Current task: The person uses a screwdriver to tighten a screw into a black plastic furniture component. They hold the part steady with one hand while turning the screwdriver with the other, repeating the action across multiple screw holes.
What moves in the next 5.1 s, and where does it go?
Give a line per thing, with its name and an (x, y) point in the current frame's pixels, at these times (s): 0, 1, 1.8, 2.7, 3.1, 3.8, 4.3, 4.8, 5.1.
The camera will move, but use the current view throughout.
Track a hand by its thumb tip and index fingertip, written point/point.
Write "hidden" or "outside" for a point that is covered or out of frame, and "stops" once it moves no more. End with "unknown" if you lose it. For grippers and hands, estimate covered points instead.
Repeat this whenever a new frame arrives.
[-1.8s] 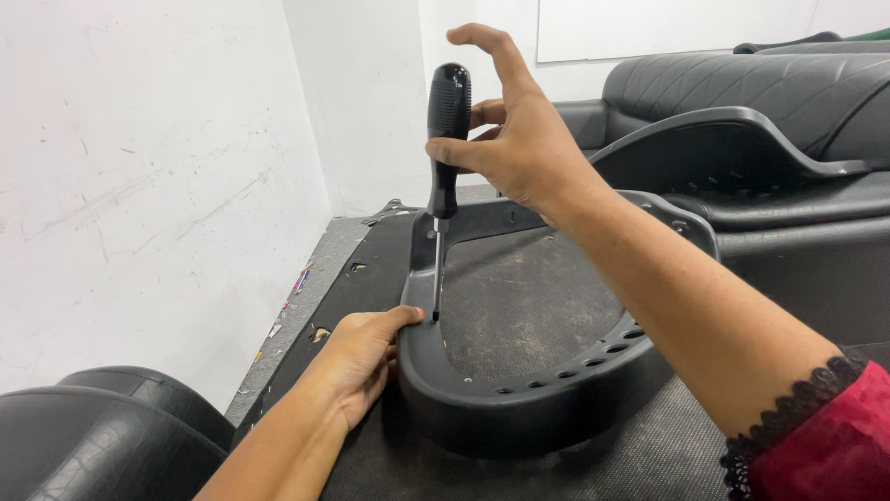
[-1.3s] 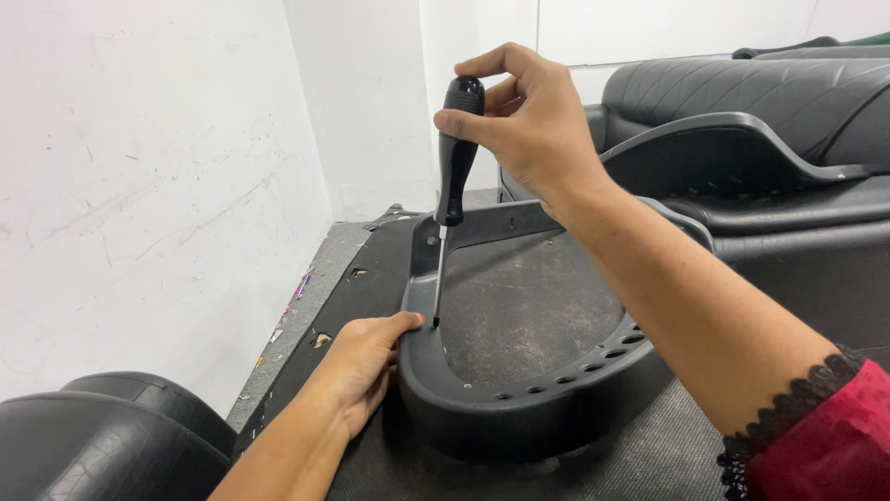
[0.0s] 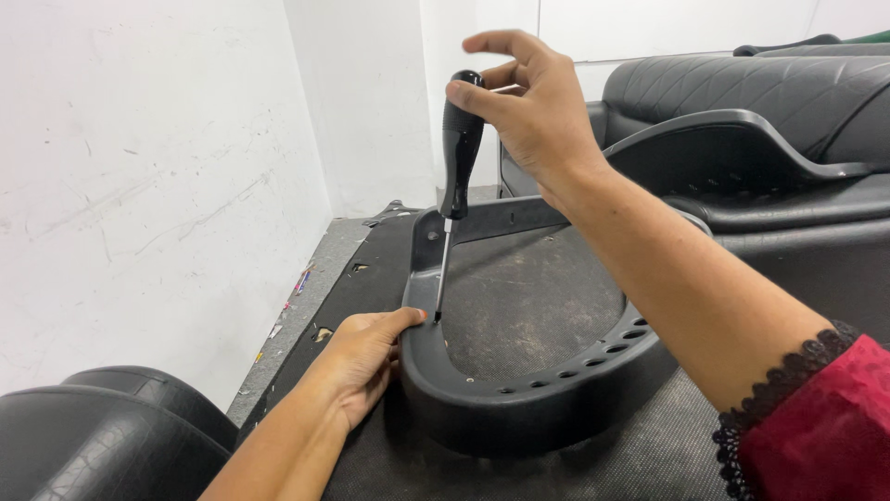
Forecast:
right hand: (457, 89)/(465, 50) (448, 103)/(463, 74) (458, 107)/(463, 56) (441, 84)/(454, 74) (449, 69)/(445, 66) (447, 73)/(451, 70) (428, 100)/(446, 77) (423, 114)/(442, 72) (455, 105)/(457, 58)

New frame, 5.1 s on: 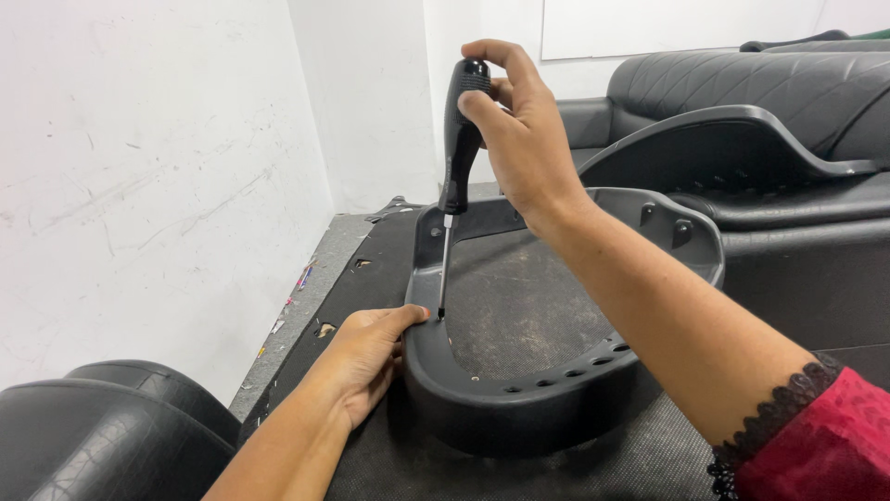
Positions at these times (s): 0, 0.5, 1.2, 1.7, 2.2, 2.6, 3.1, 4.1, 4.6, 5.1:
black-handled screwdriver: (458, 177) (455, 178) (456, 178) (459, 178) (452, 179) (440, 181) (448, 181) stops
right hand: (460, 101)/(463, 53) (449, 121)/(468, 50) (431, 139)/(465, 59) (451, 151)/(468, 56) (450, 159)/(452, 55) (423, 162)/(449, 32) (419, 175)/(446, 45) (442, 167)/(453, 48) (449, 142)/(464, 48) (435, 122)/(457, 62)

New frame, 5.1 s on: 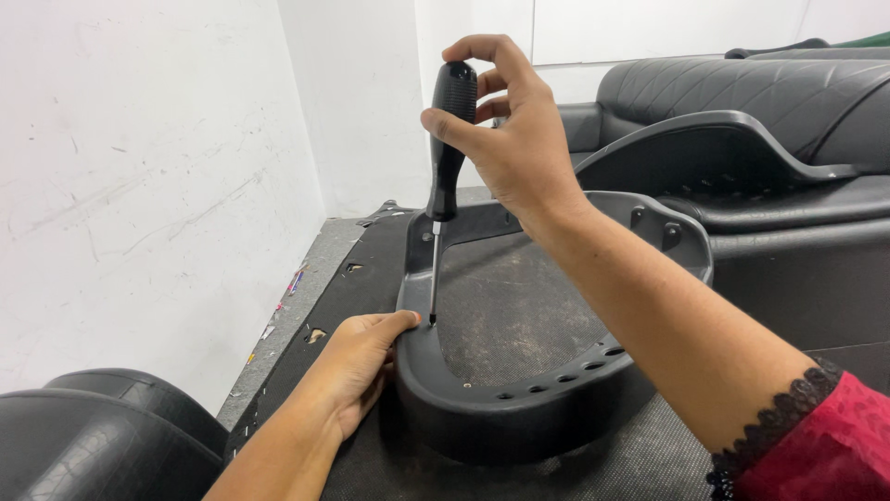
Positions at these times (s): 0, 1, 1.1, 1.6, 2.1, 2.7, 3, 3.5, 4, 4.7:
right hand: (426, 127)/(448, 67) (433, 115)/(451, 59) (422, 136)/(444, 66) (442, 134)/(449, 55) (447, 126)/(447, 52) (453, 120)/(459, 59) (426, 124)/(453, 61) (430, 122)/(451, 60) (458, 127)/(468, 60) (438, 147)/(457, 54)

